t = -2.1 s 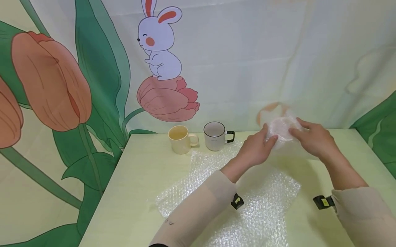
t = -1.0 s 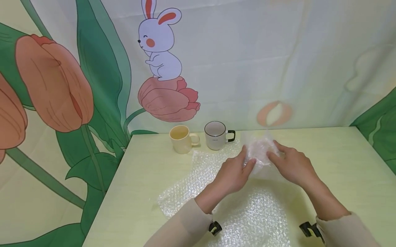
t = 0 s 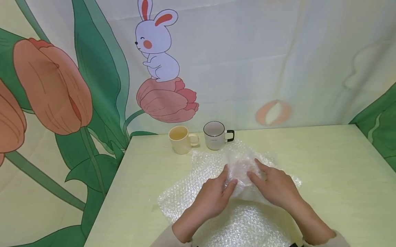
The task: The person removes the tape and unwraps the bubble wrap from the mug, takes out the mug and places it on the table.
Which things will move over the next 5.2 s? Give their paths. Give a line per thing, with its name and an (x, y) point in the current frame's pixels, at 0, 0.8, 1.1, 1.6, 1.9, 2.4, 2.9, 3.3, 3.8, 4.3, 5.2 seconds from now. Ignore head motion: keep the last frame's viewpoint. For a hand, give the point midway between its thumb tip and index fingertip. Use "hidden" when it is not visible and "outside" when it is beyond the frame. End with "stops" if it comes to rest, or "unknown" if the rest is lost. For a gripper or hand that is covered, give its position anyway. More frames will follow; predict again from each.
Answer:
cream mug: (243, 175) (231, 185) stops
clear bubble wrap sheet: (243, 176) (232, 187) (232, 187) (232, 188) (234, 189) (235, 190) (241, 189) (246, 188) (247, 187) stops
left hand: (223, 166) (214, 175) (214, 176) (214, 175) (220, 182) (222, 178) (228, 178) (231, 179) (231, 181) (230, 181) (234, 178)
right hand: (241, 160) (231, 170) (231, 170) (232, 169) (232, 172) (230, 177) stops

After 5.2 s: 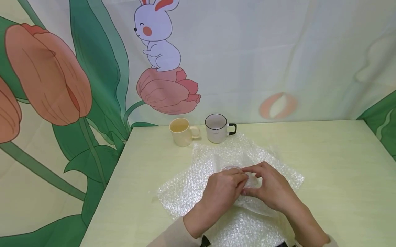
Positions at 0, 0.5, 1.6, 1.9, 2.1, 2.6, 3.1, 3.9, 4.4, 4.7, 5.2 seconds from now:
clear bubble wrap sheet: (250, 183) (250, 183) (246, 184) (241, 185) (239, 185) (236, 186) (236, 186) (237, 186) (235, 185) (232, 181) (231, 189)
left hand: (235, 173) (236, 172) (236, 167) (233, 165) (231, 165) (223, 162) (218, 160) (226, 162) (236, 172) (230, 168) (220, 165)

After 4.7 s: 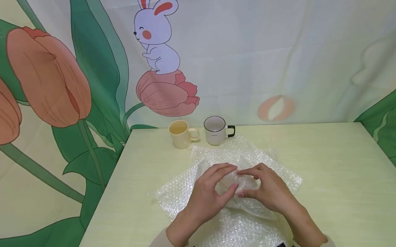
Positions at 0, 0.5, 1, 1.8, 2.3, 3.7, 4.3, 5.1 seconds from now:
clear bubble wrap sheet: (231, 183) (229, 191) (228, 193) stops
left hand: (229, 170) (219, 167) (213, 168) (211, 168) (209, 168) (216, 167) (219, 168) (220, 168)

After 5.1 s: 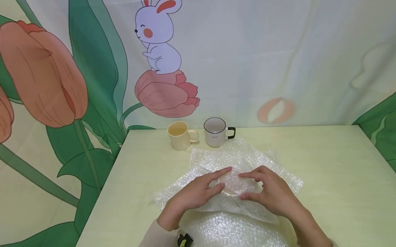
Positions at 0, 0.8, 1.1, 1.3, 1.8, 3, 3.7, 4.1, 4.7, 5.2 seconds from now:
clear bubble wrap sheet: (228, 196) (228, 197) (229, 197) (229, 197) (230, 196) (233, 197) stops
right hand: (230, 180) (234, 177) (235, 177) (234, 177) (234, 177) (245, 167) (261, 160) (260, 157) (240, 170) (247, 177)

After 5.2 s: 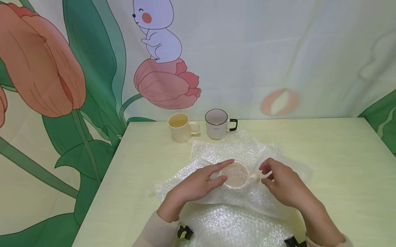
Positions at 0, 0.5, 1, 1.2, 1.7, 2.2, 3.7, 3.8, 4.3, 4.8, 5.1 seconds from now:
right hand: (249, 170) (249, 175) (251, 177) (251, 178) (253, 178) (262, 180) (271, 182) (268, 180) (248, 179) (243, 183) (243, 184)

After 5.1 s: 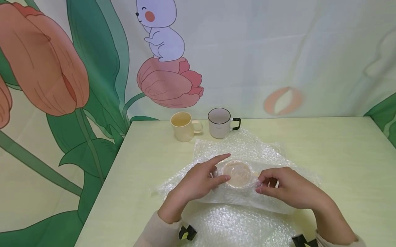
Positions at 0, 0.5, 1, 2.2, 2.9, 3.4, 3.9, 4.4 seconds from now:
clear bubble wrap sheet: (240, 191) (240, 191) (239, 192) (239, 203) stops
left hand: (223, 161) (220, 163) (219, 165) (212, 188) (213, 195) (217, 202) (222, 208) (222, 210)
right hand: (246, 183) (248, 185) (246, 187) (248, 192) (251, 191) (250, 185) (249, 181) (248, 178)

